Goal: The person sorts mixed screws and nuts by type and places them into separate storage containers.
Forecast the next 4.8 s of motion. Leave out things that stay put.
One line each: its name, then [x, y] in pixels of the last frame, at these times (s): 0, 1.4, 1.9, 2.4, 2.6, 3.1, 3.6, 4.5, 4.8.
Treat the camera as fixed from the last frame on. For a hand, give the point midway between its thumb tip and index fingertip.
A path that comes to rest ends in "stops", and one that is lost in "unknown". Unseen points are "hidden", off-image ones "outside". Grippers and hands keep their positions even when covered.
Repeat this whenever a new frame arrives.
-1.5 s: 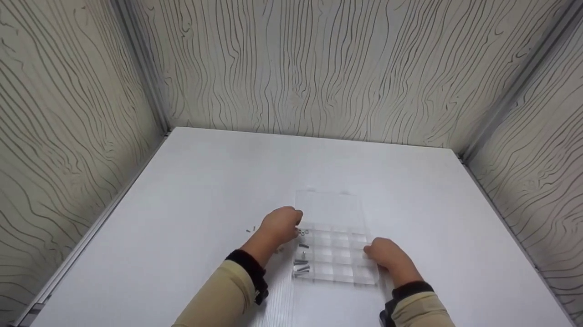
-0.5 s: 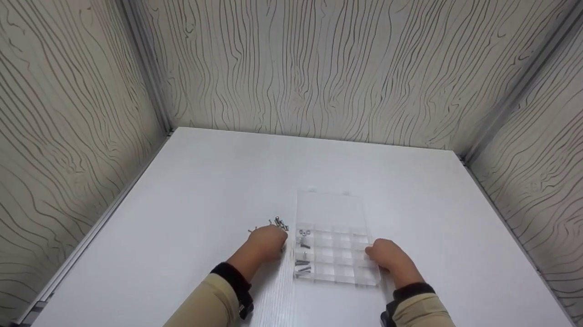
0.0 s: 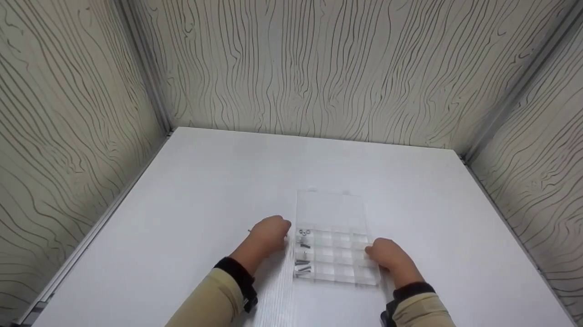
small metal nut: hidden hidden hidden [284, 233] [300, 224] [321, 229] [321, 242] stops
left hand: [290, 247] [287, 254] [289, 251] [290, 245] [304, 236] [325, 236] [301, 229] [289, 240] [302, 239]

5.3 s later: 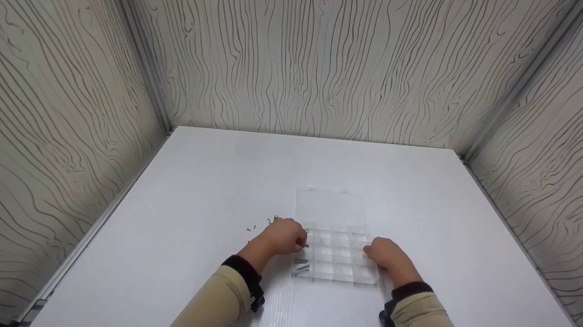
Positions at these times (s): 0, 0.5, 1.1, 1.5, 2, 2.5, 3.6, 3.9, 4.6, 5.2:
tiny metal nut: hidden hidden hidden hidden [296, 224] [325, 243] [321, 252] stops
long silver screw: [268, 234] [268, 234] [268, 234] [268, 234] [268, 234] [268, 234] [269, 232] [270, 232] [305, 252] [301, 260]
left hand: [308, 255] [310, 252] [283, 237] [286, 241] [300, 236] [329, 249] [275, 240] [277, 237] [305, 265] [302, 253]

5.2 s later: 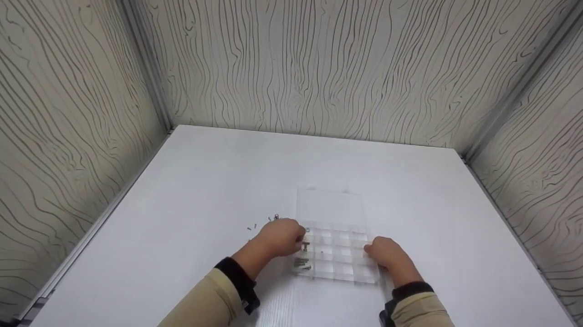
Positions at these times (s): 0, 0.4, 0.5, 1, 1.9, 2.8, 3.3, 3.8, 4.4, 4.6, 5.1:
thin metal screw: hidden hidden hidden [274, 248] [325, 256] [318, 267] stops
small silver screw: hidden hidden hidden hidden [258, 264] [265, 259] [269, 256] [292, 240] [321, 241] [316, 248] [316, 248]
left hand: [302, 252] [273, 256] [274, 257] [280, 251] [327, 264] [272, 262] [269, 266] [298, 250] [325, 249] [319, 243] [284, 234]

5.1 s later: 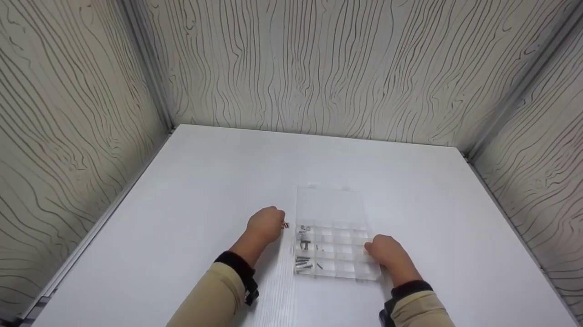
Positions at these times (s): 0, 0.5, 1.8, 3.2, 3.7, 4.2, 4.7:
small silver nut: hidden [279, 227] [317, 237] stops
left hand: [285, 233] [284, 234] [321, 248] [287, 228] [288, 229] [285, 228] [285, 232]

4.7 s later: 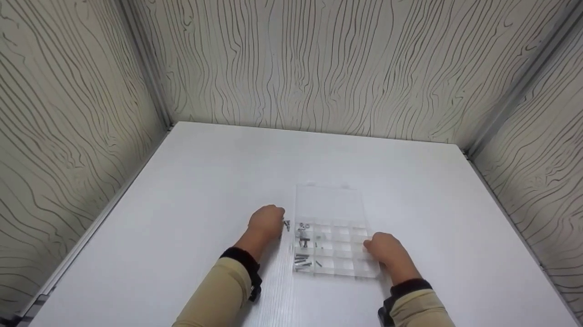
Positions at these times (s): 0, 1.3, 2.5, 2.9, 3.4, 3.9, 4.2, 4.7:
short dark bolt: [281, 221] [310, 244] stops
silver hex nut: hidden hidden hidden [307, 215] [320, 225] [320, 232] stops
left hand: [285, 230] [297, 228] unknown

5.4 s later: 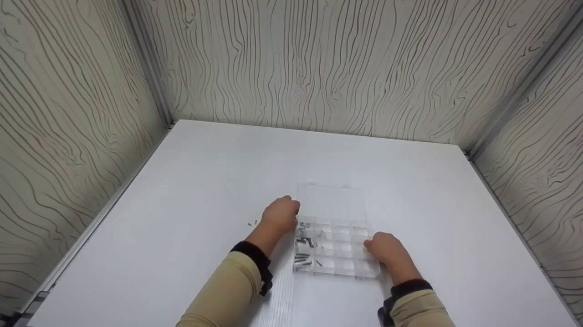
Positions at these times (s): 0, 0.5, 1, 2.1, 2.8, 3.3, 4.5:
silver hex nut: [296, 213] [324, 220] [324, 223] [325, 231] stops
dark metal nut: [280, 217] [280, 217] [280, 217] [292, 219] [288, 220] [312, 218] [316, 225]
left hand: [301, 226] [326, 234] [326, 235] [299, 233] [294, 229] [315, 229] unknown

